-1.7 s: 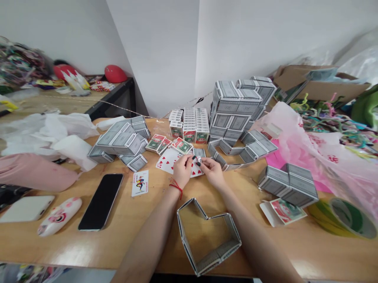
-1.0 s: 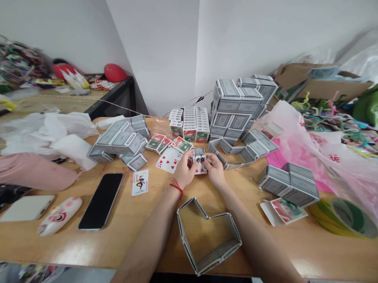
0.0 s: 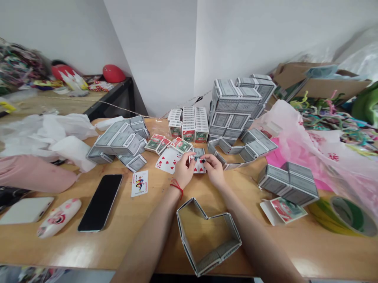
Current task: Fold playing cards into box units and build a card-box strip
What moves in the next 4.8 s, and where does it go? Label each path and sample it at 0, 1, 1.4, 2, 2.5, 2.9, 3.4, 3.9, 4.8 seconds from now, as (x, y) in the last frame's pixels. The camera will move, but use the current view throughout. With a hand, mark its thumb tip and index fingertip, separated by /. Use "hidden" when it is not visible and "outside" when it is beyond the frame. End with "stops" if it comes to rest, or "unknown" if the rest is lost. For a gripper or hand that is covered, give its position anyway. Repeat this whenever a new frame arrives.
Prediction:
right hand: (203, 163)/(202, 160) (203, 161)/(200, 161) (205, 162)/(201, 163) (206, 158)/(206, 155) (207, 156)/(202, 158) (201, 160)/(201, 158) (203, 160)/(204, 155) (203, 159)/(203, 149) (205, 156)/(204, 151)

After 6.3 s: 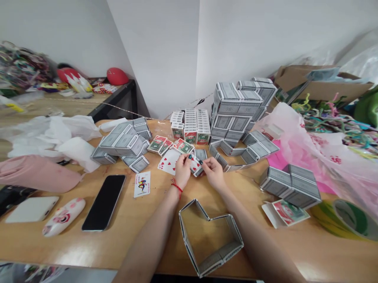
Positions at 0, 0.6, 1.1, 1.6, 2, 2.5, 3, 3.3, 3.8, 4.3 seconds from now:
red hearts playing card: (194, 164) (199, 162) (196, 162) (197, 165) (198, 166) (198, 165) (197, 166) (197, 167) (196, 170) (196, 174)
left hand: (190, 158)/(192, 158) (192, 160)/(194, 158) (188, 161)/(192, 160) (188, 161)/(192, 159) (191, 160)/(194, 159) (191, 161)/(194, 158) (191, 161)/(195, 159) (191, 163)/(195, 162) (193, 161)/(194, 163) (195, 163)/(195, 166)
right hand: (202, 163)/(204, 165) (203, 162)/(204, 159) (201, 163)/(201, 161) (200, 164)/(198, 161) (201, 163)/(200, 162) (201, 163)/(200, 161) (201, 164)/(200, 162) (201, 164)/(201, 163) (201, 167)/(201, 164) (199, 167)/(195, 168)

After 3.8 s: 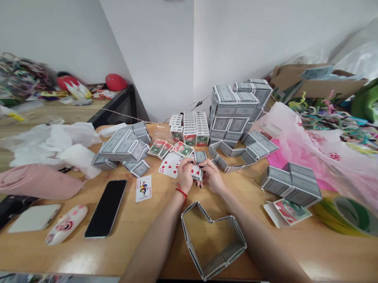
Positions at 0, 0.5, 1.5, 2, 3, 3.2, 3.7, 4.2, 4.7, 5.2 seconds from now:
red hearts playing card: (197, 172) (197, 176) (195, 170) (195, 170) (200, 171) (199, 171) (198, 166) (202, 164) stops
left hand: (193, 163)/(195, 165) (195, 165)/(196, 168) (199, 163)/(197, 164) (197, 162)/(195, 168) (199, 163)/(200, 166) (198, 163)/(199, 166) (194, 160)/(195, 161) (199, 164)/(200, 163) stops
right hand: (201, 169)/(202, 166) (200, 169)/(196, 170) (198, 166)/(196, 171) (197, 168)/(194, 172) (199, 168)/(199, 171) (199, 171)/(198, 173) (200, 166)/(198, 167) (208, 164)/(202, 162) stops

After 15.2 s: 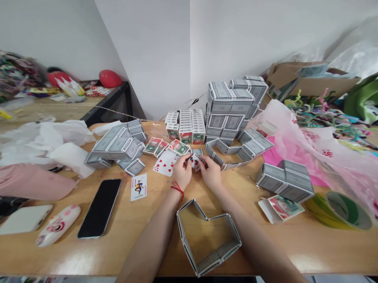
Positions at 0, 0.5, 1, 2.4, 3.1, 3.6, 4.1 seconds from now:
red hearts playing card: (196, 162) (195, 162) (193, 163) (200, 164) (204, 159) (199, 161) (201, 159)
second red hearts playing card: hidden hidden hidden hidden (201, 174) (188, 156) (189, 158)
left hand: (190, 161)/(192, 155) (189, 161)/(192, 155) (188, 159)/(189, 154) (195, 161)/(200, 162) (196, 169)/(200, 163) (186, 157)/(188, 151) (187, 159)/(189, 152)
right hand: (200, 162)/(198, 157) (201, 162)/(199, 157) (199, 164)/(197, 159) (207, 157)/(204, 158) (209, 156)/(206, 157) (205, 157)/(203, 155) (204, 156)/(204, 157)

